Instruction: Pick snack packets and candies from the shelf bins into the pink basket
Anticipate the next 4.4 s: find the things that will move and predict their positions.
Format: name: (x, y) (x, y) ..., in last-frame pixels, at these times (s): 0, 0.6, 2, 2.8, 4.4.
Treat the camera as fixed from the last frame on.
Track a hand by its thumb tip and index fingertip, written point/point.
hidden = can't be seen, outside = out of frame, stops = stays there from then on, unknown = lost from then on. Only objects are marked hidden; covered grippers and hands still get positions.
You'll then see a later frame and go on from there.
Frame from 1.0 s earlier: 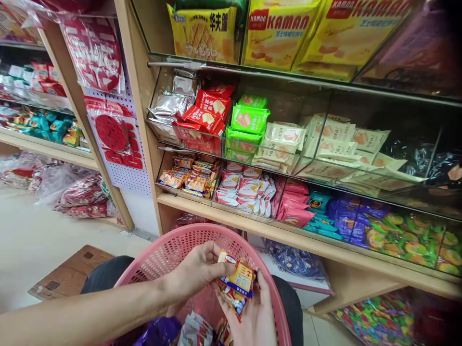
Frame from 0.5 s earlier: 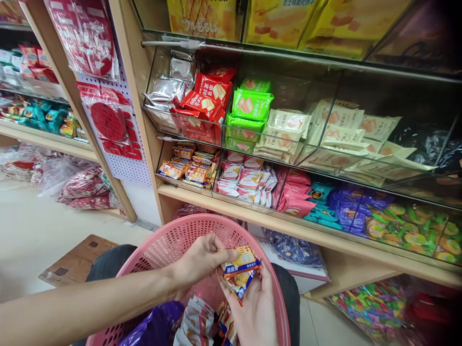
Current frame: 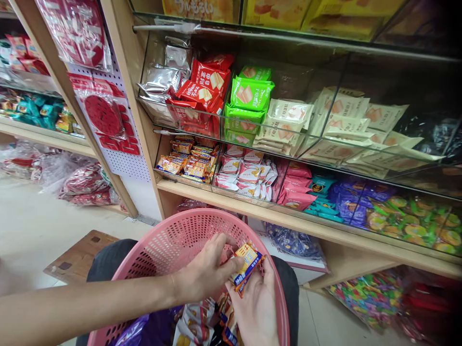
stack of orange and blue cracker packets: (245, 264) (258, 260) outside outside outside
left hand: (245, 258)/(239, 251) (263, 284)/(251, 261) outside/(260, 336) outside/(260, 343) unknown
right hand: (265, 259)/(248, 248) (280, 265)/(259, 246) unknown

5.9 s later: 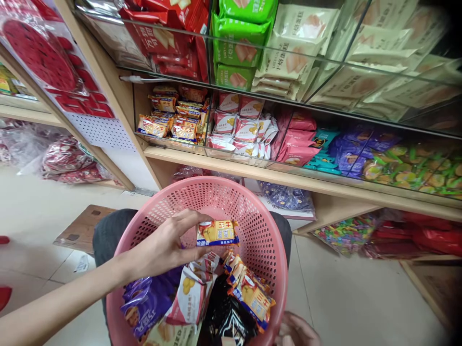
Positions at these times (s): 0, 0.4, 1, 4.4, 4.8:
orange and blue cracker packet: (217, 233) (213, 234) (229, 330) hidden hidden
left hand: (211, 250)/(215, 225) (204, 249)/(209, 225) outside/(227, 302) outside outside

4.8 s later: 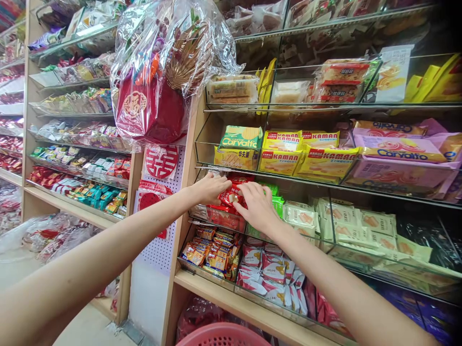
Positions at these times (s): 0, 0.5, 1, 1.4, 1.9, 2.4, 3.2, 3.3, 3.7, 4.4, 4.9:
stack of red wafer packets: (231, 196) (228, 200) (228, 195) (202, 216) (200, 250) (211, 248) (209, 250) (208, 251) (206, 249) (210, 256) (209, 255)
left hand: (222, 200)/(228, 190) (226, 193)/(231, 187) (214, 191)/(212, 179) (189, 208)/(205, 204) (196, 236)/(202, 228) (204, 233)/(209, 228) (204, 235)/(209, 233) (205, 237)/(209, 234) (201, 237)/(212, 230) (207, 239)/(211, 239) (207, 238)/(211, 240)
right hand: (236, 202)/(237, 189) (230, 194)/(236, 189) (229, 193)/(234, 190) (202, 217)/(205, 213) (197, 225)/(207, 229) (229, 202)/(230, 201) (225, 197)/(227, 196) (225, 193)/(227, 192) (205, 235)/(204, 232) (217, 211)/(217, 214) (234, 197)/(229, 185)

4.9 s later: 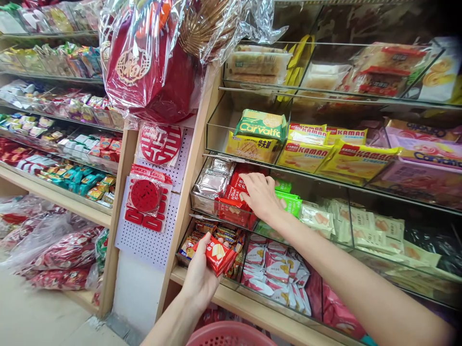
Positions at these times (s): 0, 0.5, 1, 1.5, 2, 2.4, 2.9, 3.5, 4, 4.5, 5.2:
right hand: (246, 191)/(240, 177) (247, 187)/(238, 177) (242, 187)/(240, 180) (240, 193)/(241, 188) (245, 189)/(244, 183) (226, 232)/(231, 226) (220, 242)/(224, 237) (221, 244)/(215, 241) (230, 219)/(226, 213) (243, 188)/(238, 173) (244, 182)/(240, 179)

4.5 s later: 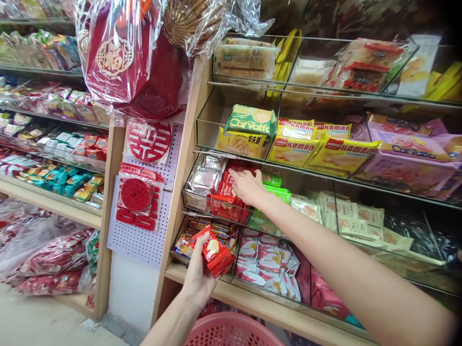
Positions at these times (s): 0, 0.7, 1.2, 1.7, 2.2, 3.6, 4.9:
stack of red wafer packets: (215, 252) (216, 253) (216, 253) (216, 255) (216, 254) outside outside
left hand: (211, 235)/(216, 236) (211, 235)/(215, 238) (212, 236)/(217, 238) (212, 236)/(217, 239) (213, 236)/(219, 240) (253, 329)/(252, 328) outside
right hand: (234, 184)/(230, 170) (236, 179)/(232, 175) (237, 171)/(234, 166) (229, 190)/(228, 186) (226, 194)/(228, 189) (276, 337)/(265, 332) outside

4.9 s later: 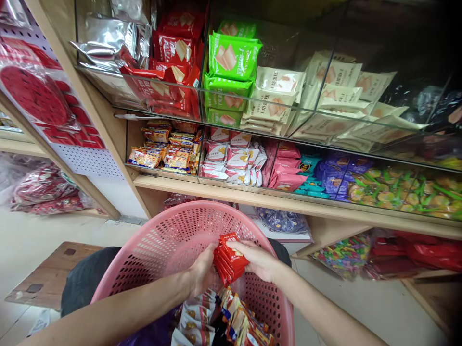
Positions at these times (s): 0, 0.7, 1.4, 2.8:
stack of red wafer packets: (230, 259) (233, 263) (231, 271) (245, 290)
left hand: (220, 244)/(230, 249) (223, 260)/(232, 264) (222, 243)/(233, 261) (243, 259)/(250, 283)
right hand: (226, 243)/(225, 247) (227, 257)/(226, 258) (228, 272)/(225, 268) (243, 292)/(228, 282)

